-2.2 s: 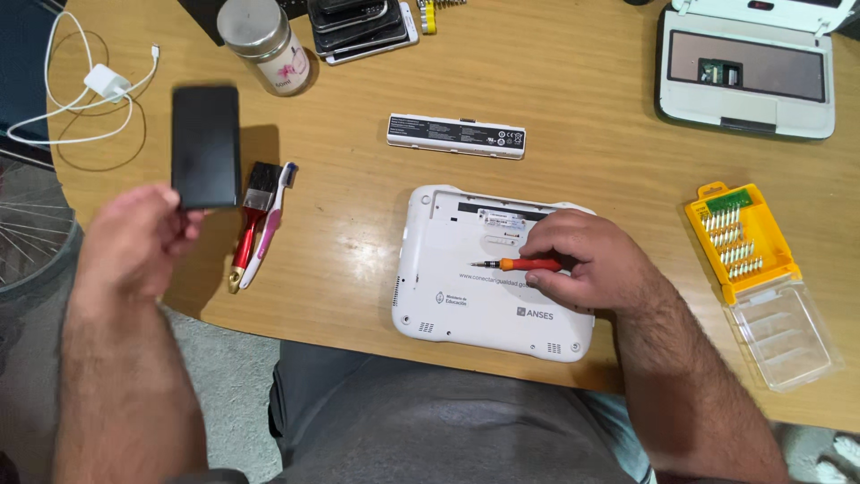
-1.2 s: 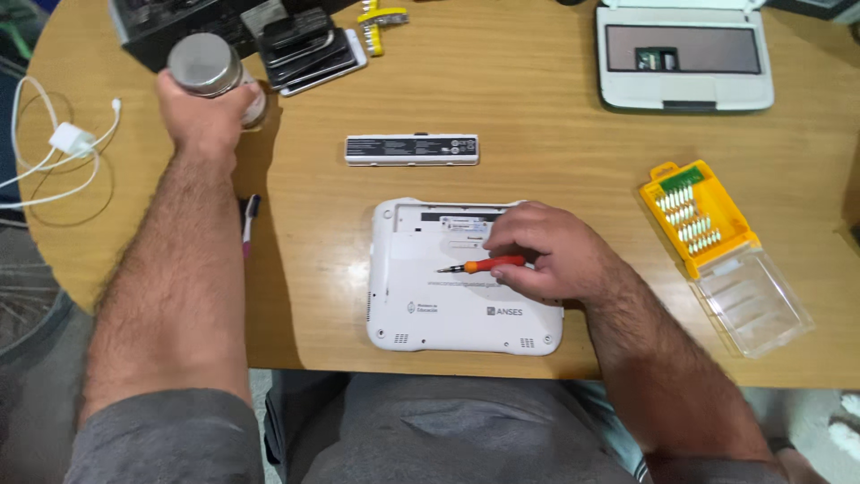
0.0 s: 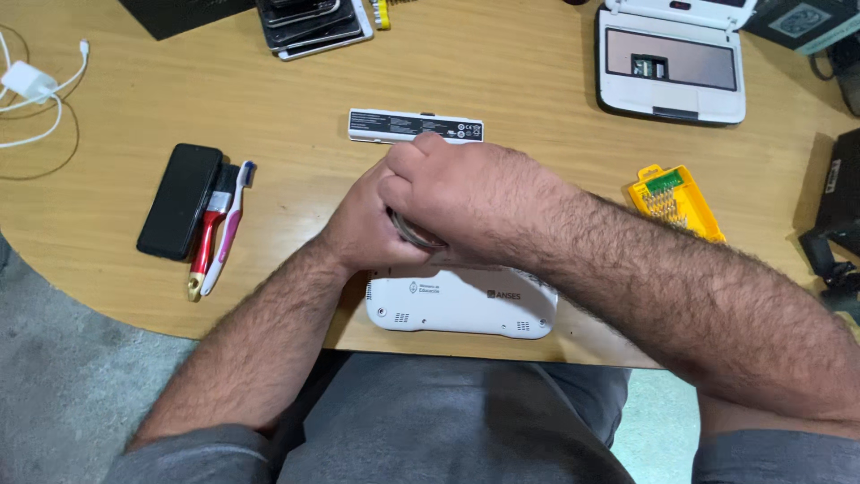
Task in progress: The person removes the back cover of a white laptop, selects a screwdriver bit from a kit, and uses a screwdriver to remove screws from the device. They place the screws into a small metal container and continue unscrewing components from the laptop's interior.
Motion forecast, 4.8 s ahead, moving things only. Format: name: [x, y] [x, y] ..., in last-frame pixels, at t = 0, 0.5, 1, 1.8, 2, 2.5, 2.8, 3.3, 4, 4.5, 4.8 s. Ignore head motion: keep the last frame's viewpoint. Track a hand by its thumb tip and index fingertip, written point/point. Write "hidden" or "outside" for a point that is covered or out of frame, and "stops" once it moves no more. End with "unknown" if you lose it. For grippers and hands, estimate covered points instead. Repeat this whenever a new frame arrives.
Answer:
metal tin with pink flower label: [414, 235] [426, 245] [444, 228] [459, 250] [458, 253] [465, 251] [466, 255] [480, 242] [222, 38] [201, 55] [207, 59]
round metal lid: [418, 221] [429, 229] [440, 163] [468, 188] [472, 191] [481, 189] [483, 198] [627, 142] [582, 155] [571, 162] [571, 163]
left hand: [448, 254]/[446, 179] [450, 252]/[445, 180] [440, 209]/[422, 121] [447, 228]/[455, 138] [451, 232]/[454, 145] [460, 228]/[462, 142] [457, 235]/[469, 150] [483, 293]/[479, 159] [247, 17]/outside [219, 45]/[150, 6] [235, 166]/[128, 107]
right hand: [427, 225]/[406, 196] [452, 241]/[418, 213] [481, 209]/[475, 127] [504, 225]/[491, 142] [510, 225]/[496, 147] [520, 223]/[509, 149] [531, 229]/[510, 159] [612, 180]/[655, 113] [552, 175]/[593, 126] [550, 191]/[582, 121] [552, 189]/[586, 120]

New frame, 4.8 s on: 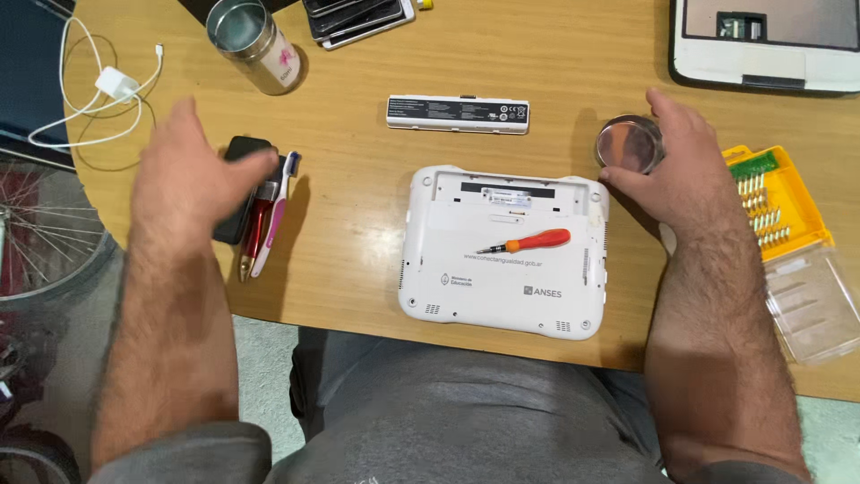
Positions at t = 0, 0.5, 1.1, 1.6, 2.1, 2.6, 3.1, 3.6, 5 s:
black smartphone: [245, 168] [242, 181] [204, 40] [231, 4] [265, 28] stops
left hand: [277, 155]/[186, 103] [259, 200]/[207, 151] [223, 65]/[150, 2] [266, 24]/outside [460, 189]/[464, 163] [477, 172]/[482, 169] [492, 198]/[492, 197] [536, 204]/[530, 203] [483, 168]/[488, 158]
right hand: [605, 175]/[652, 94] [609, 174]/[659, 93] [610, 175]/[661, 96] [610, 182]/[662, 99] [637, 160]/[649, 111] [540, 262]/[538, 235] [553, 230]/[558, 210] [535, 211]/[529, 195] [554, 266]/[547, 227]

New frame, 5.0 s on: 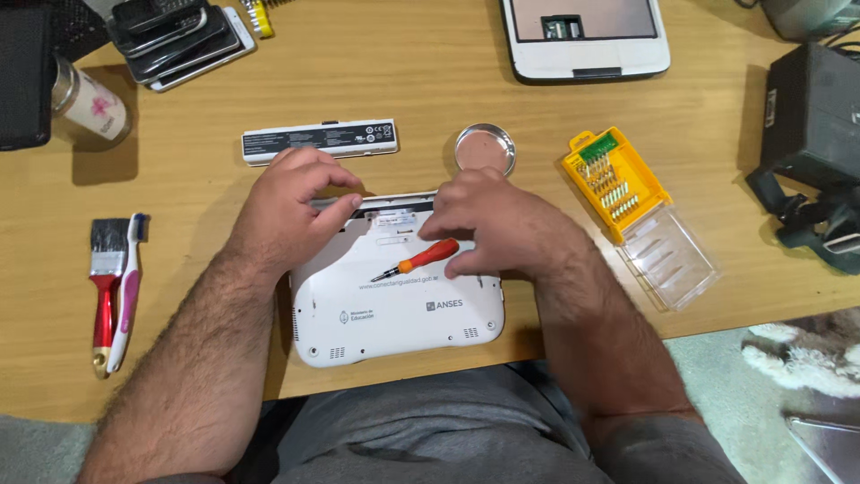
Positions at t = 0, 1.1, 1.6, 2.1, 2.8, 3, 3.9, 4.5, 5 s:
red and orange screwdriver: [418, 261] [434, 183] [442, 187] [427, 197] [419, 208] [421, 206] [419, 207] [421, 203] [414, 205]
left hand: [354, 195]/[357, 185] [365, 209]/[378, 198] [361, 209]/[375, 208] [361, 213]/[374, 210] [384, 219]/[392, 202] [407, 225]/[412, 202] [430, 227]/[418, 169] [424, 219]/[423, 162] [429, 221]/[424, 158]
right hand: [449, 277]/[433, 240] [422, 186]/[423, 157] [433, 190]/[435, 166] [414, 208]/[412, 185] [408, 214]/[402, 196] [408, 212]/[403, 194] [416, 202]/[413, 196] [410, 209]/[400, 190] [416, 206]/[408, 196]

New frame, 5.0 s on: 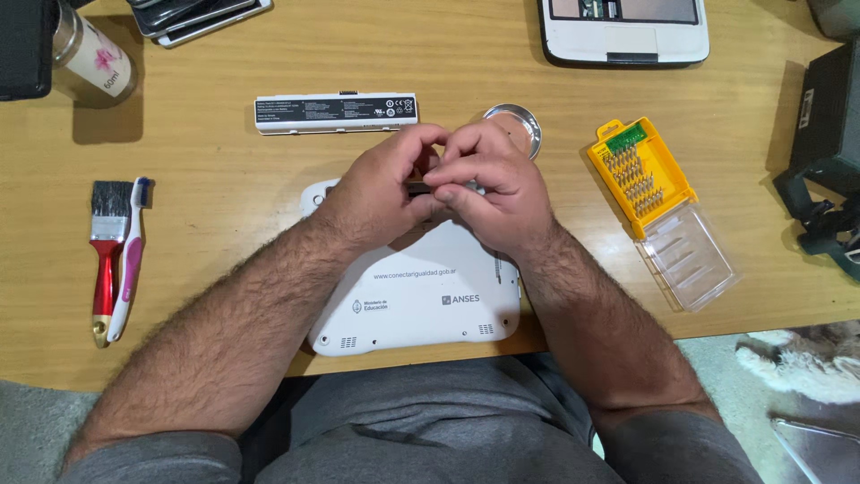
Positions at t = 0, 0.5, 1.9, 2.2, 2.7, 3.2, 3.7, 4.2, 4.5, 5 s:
red and orange screwdriver: [441, 187] [435, 185] [430, 180] [434, 176] [406, 156] [394, 148] [397, 155] [414, 161] [451, 183] [472, 162]
tiny dark screw: hidden hidden hidden hidden hidden [445, 177] [514, 132] [508, 131] hidden hidden
left hand: [450, 205]/[451, 138] [441, 200]/[447, 138] [436, 200]/[444, 148] [433, 197]/[432, 182] [422, 174]/[419, 155] [419, 164]/[407, 140] [414, 165]/[407, 152] [420, 175]/[436, 129] [437, 183]/[443, 154] [342, 165]/[352, 156]
right hand: [442, 188]/[434, 177] [435, 193]/[430, 173] [441, 186]/[433, 167] [449, 180]/[433, 157] [462, 184]/[454, 151] [441, 176]/[444, 169] [524, 127]/[521, 124] [508, 139]/[513, 111] [441, 202]/[449, 164] [470, 165]/[485, 121]

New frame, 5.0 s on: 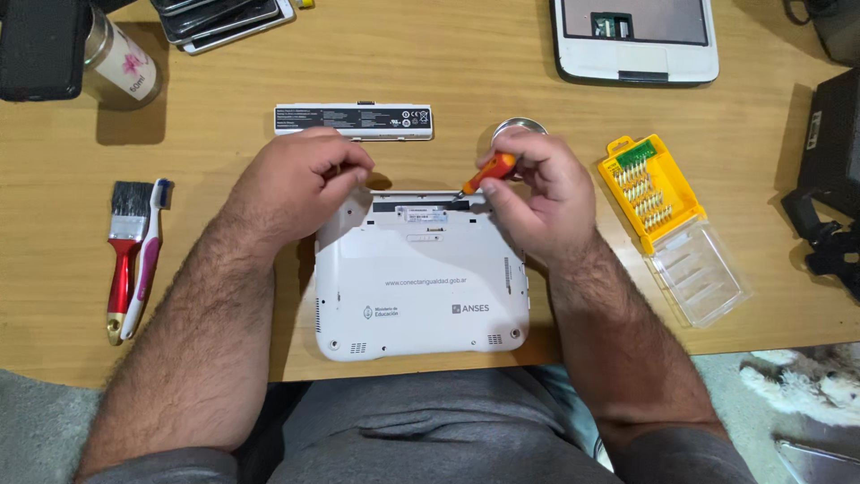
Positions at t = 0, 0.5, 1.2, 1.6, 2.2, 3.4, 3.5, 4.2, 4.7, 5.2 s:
red and orange screwdriver: [486, 175] [382, 177] [355, 187] [353, 190] [352, 195] [340, 191] [336, 192] [340, 194] [331, 203] [342, 196]
left hand: [358, 173]/[368, 165] [337, 185]/[344, 173] [323, 200]/[326, 194] [327, 201]/[328, 197] [327, 205]/[329, 197] [353, 209]/[334, 193] [355, 205]/[337, 186] [350, 222]/[334, 204] [350, 227]/[325, 199] [351, 213]/[340, 200]
right hand: [484, 178]/[501, 135] [375, 189]/[370, 150] [354, 197]/[351, 167] [351, 200]/[346, 169] [342, 205]/[331, 181] [351, 182]/[315, 175] [341, 196]/[316, 172] [338, 201]/[317, 178] [337, 197]/[322, 190] [333, 206]/[319, 183]

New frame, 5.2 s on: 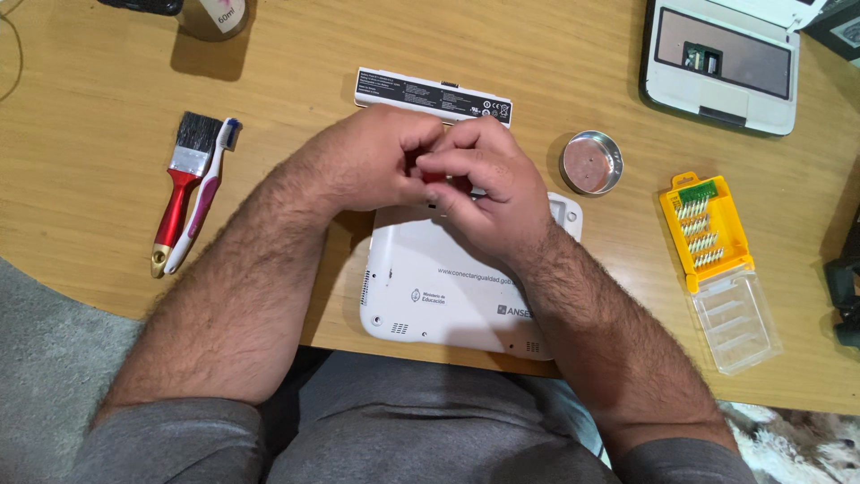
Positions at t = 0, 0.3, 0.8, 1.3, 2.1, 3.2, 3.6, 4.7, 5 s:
red and orange screwdriver: [430, 175] [423, 176] [431, 178] [426, 172] [436, 163] [416, 160] [418, 162] [427, 172] [427, 170]
left hand: [429, 194]/[423, 178] [419, 186]/[411, 172] [432, 197]/[417, 176] [421, 183]/[416, 169] [420, 180]/[422, 174] [420, 174]/[421, 161] [417, 178]/[423, 164] stops
right hand: [425, 183]/[418, 157] [438, 168]/[412, 161] [421, 190]/[420, 160] [455, 162]/[420, 162] [464, 166]/[425, 170] [456, 171]/[444, 148] [448, 174]/[436, 138] [441, 182]/[421, 147] [443, 181]/[423, 146]

